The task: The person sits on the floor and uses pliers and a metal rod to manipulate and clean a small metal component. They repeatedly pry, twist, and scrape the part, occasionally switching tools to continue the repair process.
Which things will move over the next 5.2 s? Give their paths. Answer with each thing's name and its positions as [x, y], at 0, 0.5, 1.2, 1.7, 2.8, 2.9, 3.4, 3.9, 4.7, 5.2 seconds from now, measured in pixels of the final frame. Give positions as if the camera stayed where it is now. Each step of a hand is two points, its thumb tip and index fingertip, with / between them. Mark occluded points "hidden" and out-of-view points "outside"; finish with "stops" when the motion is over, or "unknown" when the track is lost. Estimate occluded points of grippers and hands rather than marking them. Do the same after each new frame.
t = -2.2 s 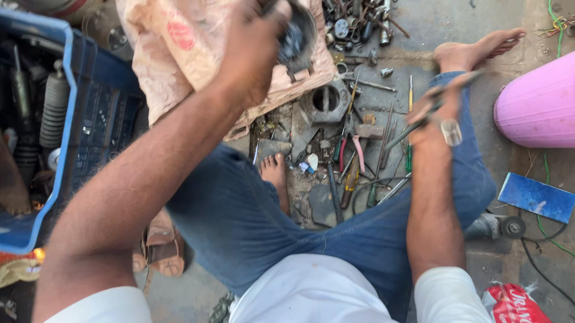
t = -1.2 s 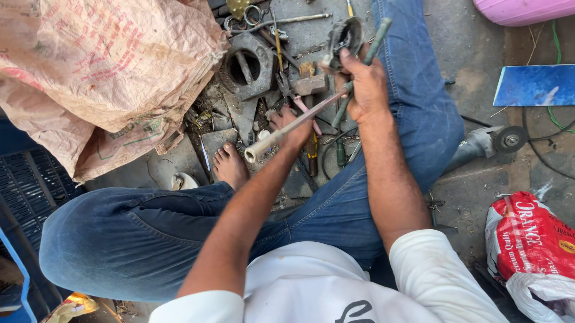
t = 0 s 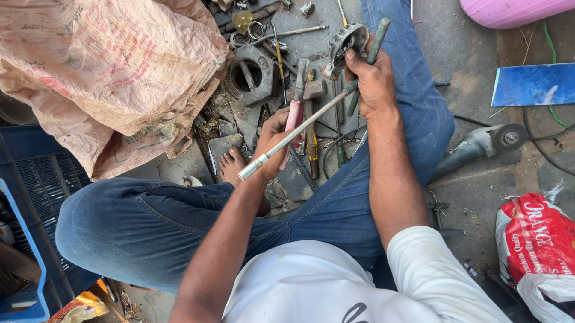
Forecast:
round metal cup-shaped part with bracket: [346, 47] [339, 55] [325, 59] [326, 61] [325, 60] [326, 60] [324, 61] [320, 65] [206, 70] [214, 75]
T-handle socket wrench: [304, 126] [302, 132] [301, 127] [296, 127] [290, 117] [290, 114] [285, 120] [278, 127] [339, 81] [350, 110]
pink-handled pliers: [296, 100] [297, 106] [289, 111] [289, 111] [280, 97] [280, 97] [280, 97] [275, 99] [160, 111] [162, 115]
left hand: [304, 136]/[304, 124] [296, 142]/[294, 123] [284, 149]/[277, 136] [282, 143]/[277, 129] [261, 127]/[255, 110] [266, 127]/[257, 110] [263, 120]/[256, 111] [265, 107]/[253, 87] [158, 121]/[134, 99] [159, 129]/[137, 97]
right hand: [348, 51]/[348, 46] [345, 53]/[337, 50] [332, 63]/[332, 54] [333, 63]/[332, 51] [337, 59]/[338, 49] [338, 57]/[339, 46] [335, 60]/[336, 51] [331, 64]/[336, 49] [441, 67]/[411, 90] [482, 99]/[453, 129]

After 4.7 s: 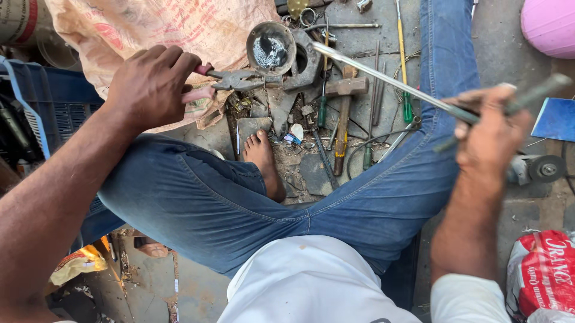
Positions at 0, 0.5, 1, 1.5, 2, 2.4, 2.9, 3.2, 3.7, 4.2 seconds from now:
round metal cup-shaped part with bracket: [271, 49] [281, 55] [283, 60] [283, 58] [290, 71] [292, 69] [295, 62] [300, 82] [338, 47] [344, 16]
T-handle socket wrench: [395, 83] [402, 114] [402, 113] [400, 113] [400, 114] [424, 102] [470, 77] [488, 84] [504, 65] [439, 57]
pink-handled pliers: [220, 81] [224, 85] [224, 89] [223, 88] [225, 93] [229, 98] [233, 99] [241, 109] [242, 95] [246, 88]
left hand: [216, 90]/[195, 65] [216, 98]/[199, 64] [216, 102]/[201, 68] [215, 102]/[199, 66] [217, 107]/[200, 65] [218, 111]/[196, 79] [227, 117]/[197, 86] [231, 125]/[208, 95] [226, 112]/[218, 90] [222, 118]/[236, 94]
right hand: [508, 84]/[468, 103] [554, 120]/[511, 147] [554, 116]/[515, 142] [550, 109]/[513, 138] [546, 96]/[515, 120] outside outside outside outside outside

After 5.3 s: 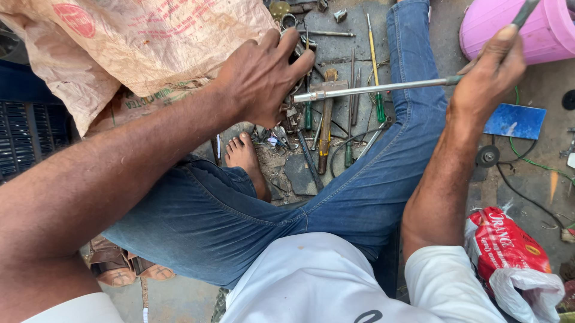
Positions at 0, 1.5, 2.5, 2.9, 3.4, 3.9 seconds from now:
round metal cup-shaped part with bracket: [291, 81] [306, 71] [305, 108] [309, 124] [321, 123] [318, 94]
T-handle socket wrench: [377, 88] [408, 82] [401, 95] [403, 99] [398, 96] [385, 80]
left hand: [277, 113]/[305, 53] [328, 123]/[338, 37] [324, 156]/[334, 86] [332, 170]/[339, 91] [342, 172]/[320, 110] [334, 113]/[324, 71]
right hand: [513, 37]/[480, 58] [573, 42]/[521, 61] [568, 30]/[516, 54] outside/[523, 55] [540, 27]/[494, 49] [535, 40]/[490, 60]

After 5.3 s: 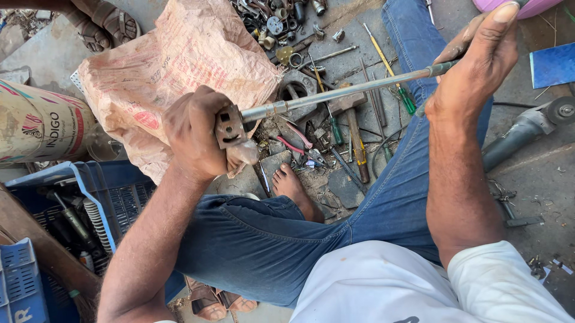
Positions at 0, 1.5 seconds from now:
T-handle socket wrench: [343, 92] [349, 73]
left hand: [257, 136]/[220, 106] [238, 128]/[218, 98]
right hand: [509, 22]/[467, 47] outside/[486, 22]

